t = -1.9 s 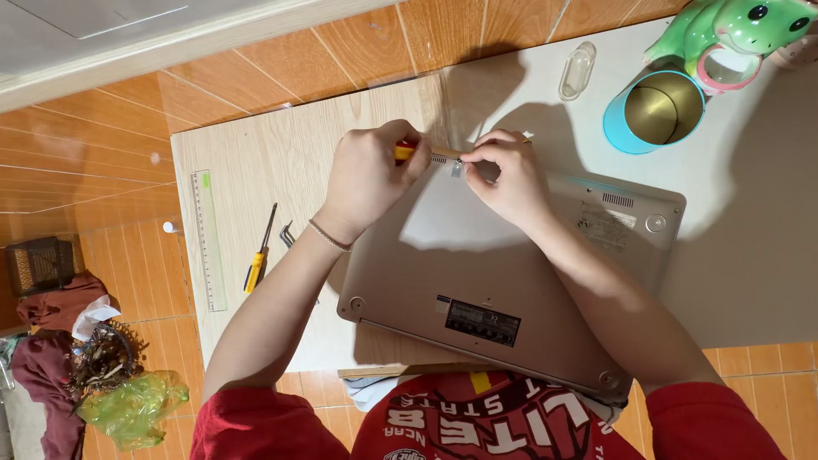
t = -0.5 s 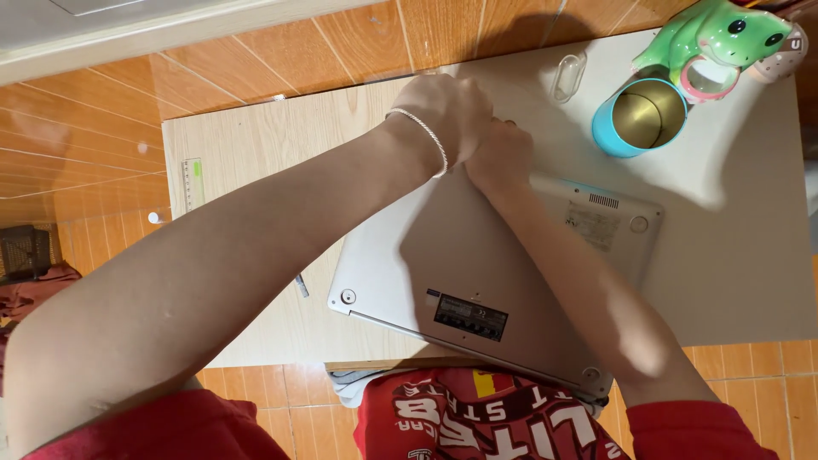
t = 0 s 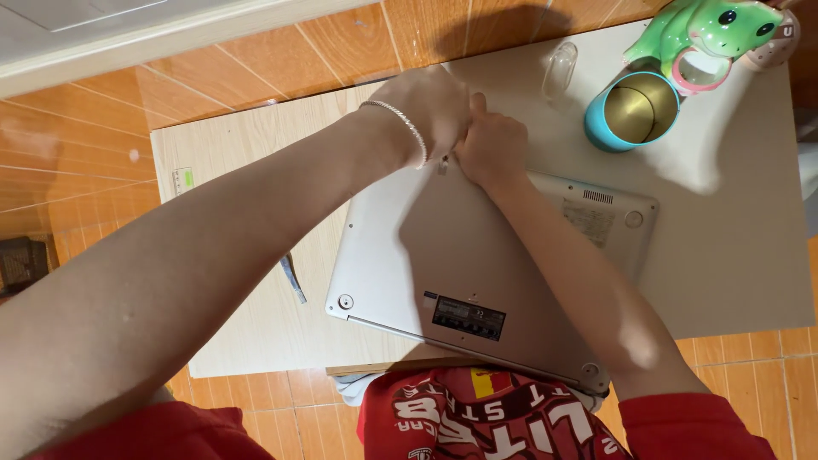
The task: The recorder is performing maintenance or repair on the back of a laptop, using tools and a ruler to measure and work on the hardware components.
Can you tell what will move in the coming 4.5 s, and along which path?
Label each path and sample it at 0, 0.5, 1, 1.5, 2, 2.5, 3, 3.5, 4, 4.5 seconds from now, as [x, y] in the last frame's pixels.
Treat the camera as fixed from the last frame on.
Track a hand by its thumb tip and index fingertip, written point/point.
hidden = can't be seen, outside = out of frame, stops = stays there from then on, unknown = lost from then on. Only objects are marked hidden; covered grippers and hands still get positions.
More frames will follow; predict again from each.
left hand: [435, 137]/[455, 132] [456, 147]/[465, 148] [436, 150]/[443, 147] [492, 143]/[463, 142] [423, 151]/[418, 159] [424, 153]/[435, 147] [455, 166]/[467, 166] [445, 152]/[450, 148] [395, 165]/[393, 176] [375, 155]/[361, 155]
right hand: [462, 125]/[475, 112] [465, 135]/[473, 126] [465, 129]/[477, 120] [456, 131]/[473, 132] [457, 133]/[473, 130] [463, 130]/[467, 124] [457, 137]/[471, 132] [443, 140]/[466, 136] [450, 160]/[449, 154] [432, 152]/[431, 148]

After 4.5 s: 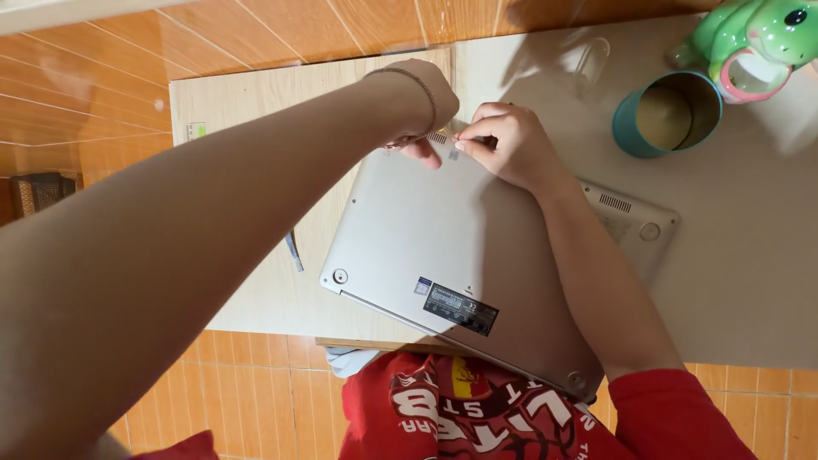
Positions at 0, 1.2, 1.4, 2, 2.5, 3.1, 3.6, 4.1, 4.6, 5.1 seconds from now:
left hand: [402, 141]/[388, 139] [442, 129]/[432, 134] [468, 128]/[447, 142] [469, 165]/[491, 153] [468, 142]/[463, 123] [441, 148]/[455, 149] [441, 146]/[440, 148] [443, 134]/[445, 120] [453, 151]/[452, 156] [317, 175]/[315, 160]
right hand: [461, 144]/[461, 139] [462, 139]/[463, 134] [463, 130]/[458, 127] [471, 146]/[477, 111] [483, 153]/[480, 141] [490, 149]/[487, 138] [478, 138]/[471, 124] [462, 148]/[460, 136] [488, 146]/[490, 132] [477, 171]/[457, 156]

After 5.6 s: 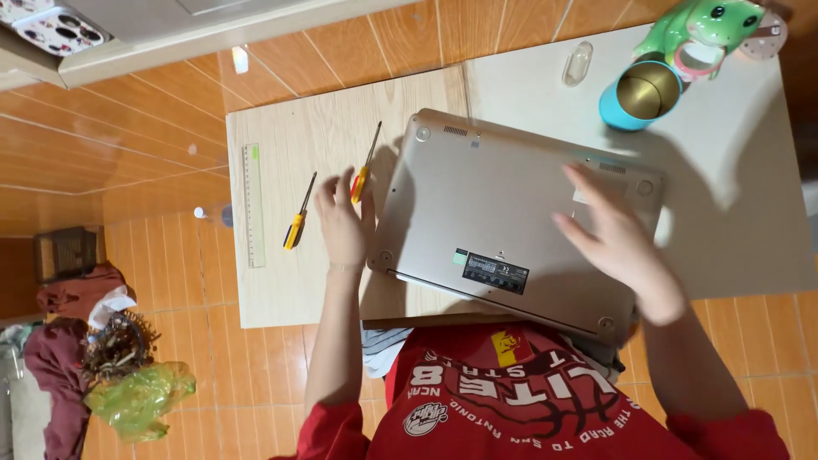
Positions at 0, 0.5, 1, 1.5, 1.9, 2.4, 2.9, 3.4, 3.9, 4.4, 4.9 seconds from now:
yellow and red screwdriver: [366, 169] [366, 169] [366, 169] [363, 154] [354, 138] [351, 154] stops
clear ruler with green stripe: [253, 206] [253, 206] [253, 206] [253, 206] [253, 206] [248, 207] [257, 222] [254, 225] [219, 243] [433, 189] [431, 171]
turquoise tin cup with gold interior: [640, 96] [640, 96] [640, 96] [632, 91] [653, 99] [661, 119] stops
left hand: [366, 192]/[350, 171] [414, 254]/[394, 226] [392, 289]/[378, 264] [374, 168]/[373, 153] [373, 152]/[358, 137] [256, 230]/[241, 236] [265, 244]/[252, 245] [258, 254]/[222, 258] [223, 278]/[224, 277] [399, 208]/[397, 188] [429, 227]/[391, 186]
right hand: [556, 218]/[569, 167] [613, 286]/[653, 256] [601, 247]/[631, 224] [594, 157]/[614, 106] [639, 167]/[655, 145] [637, 192]/[654, 168] [576, 242]/[605, 194] [580, 241]/[607, 198] [584, 236]/[607, 196] [431, 241]/[421, 199] [435, 217]/[431, 179]

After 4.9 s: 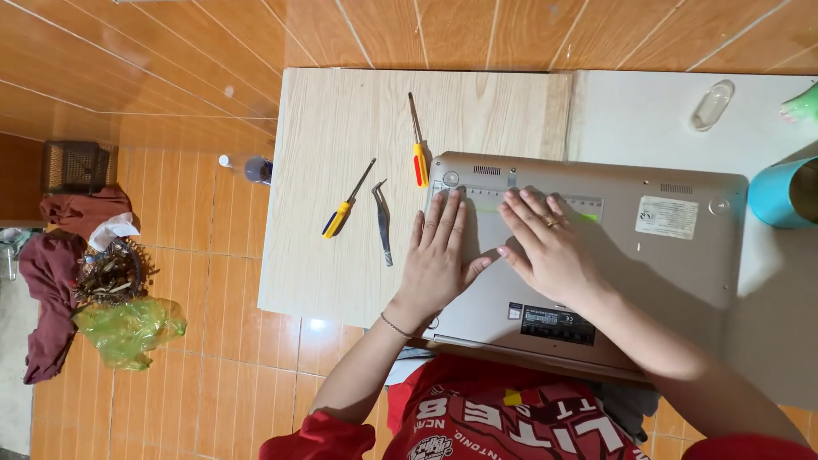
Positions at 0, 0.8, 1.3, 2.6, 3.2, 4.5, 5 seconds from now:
yellow and dark blue screwdriver: [348, 202] [348, 202] [348, 202] [348, 202] [348, 202] [338, 201] [465, 165]
clear ruler with green stripe: [518, 203] [517, 181] [524, 172] [526, 172] [518, 182] [522, 193] [531, 193]
left hand: [491, 259]/[460, 202] [500, 244]/[464, 185] [500, 240]/[466, 185] [437, 182]/[435, 166] [407, 183]/[405, 165] [339, 210]/[341, 191] [459, 176]/[463, 159]

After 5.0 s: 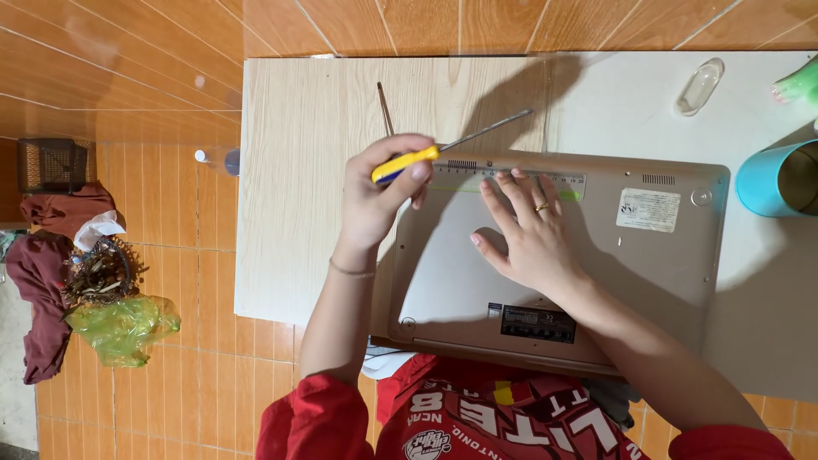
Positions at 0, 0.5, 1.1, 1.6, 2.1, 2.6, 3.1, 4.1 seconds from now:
yellow and dark blue screwdriver: [435, 152] [439, 150] [444, 169] [458, 177] [473, 195] [469, 198] [469, 201] [468, 211]
left hand: [424, 166]/[429, 147] [440, 144]/[431, 141] [462, 159]/[442, 158] [478, 171]/[456, 165] [493, 188]/[472, 186] [486, 187]/[466, 190] [484, 187]/[468, 191] [473, 216]/[469, 206]

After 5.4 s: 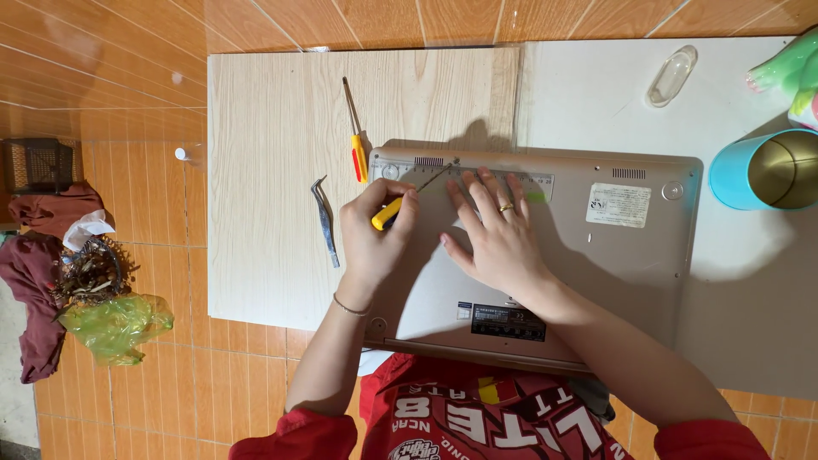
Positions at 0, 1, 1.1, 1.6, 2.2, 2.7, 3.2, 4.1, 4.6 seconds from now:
yellow and dark blue screwdriver: [408, 198] [401, 182] [402, 181] [419, 195] [395, 212] [296, 194] [279, 204] [285, 211] [285, 211]
clear ruler with green stripe: [463, 181] [464, 178] [464, 178] [463, 179] [461, 176] [461, 179] [457, 176] [459, 186] [530, 203]
left hand: [411, 194]/[411, 194] [407, 179]/[406, 176] [408, 179]/[407, 177] [425, 193]/[421, 190] [413, 232]/[406, 224] [316, 207]/[314, 197] [275, 236]/[286, 202] [364, 168]/[368, 174] [453, 188]/[446, 186]
right hand: [443, 235]/[453, 183] [443, 233]/[455, 182] [442, 234]/[456, 183] [442, 235]/[454, 183] [441, 234]/[454, 181] [442, 233]/[453, 181] [442, 231]/[452, 180] [451, 233]/[455, 189] [588, 231]/[580, 220]

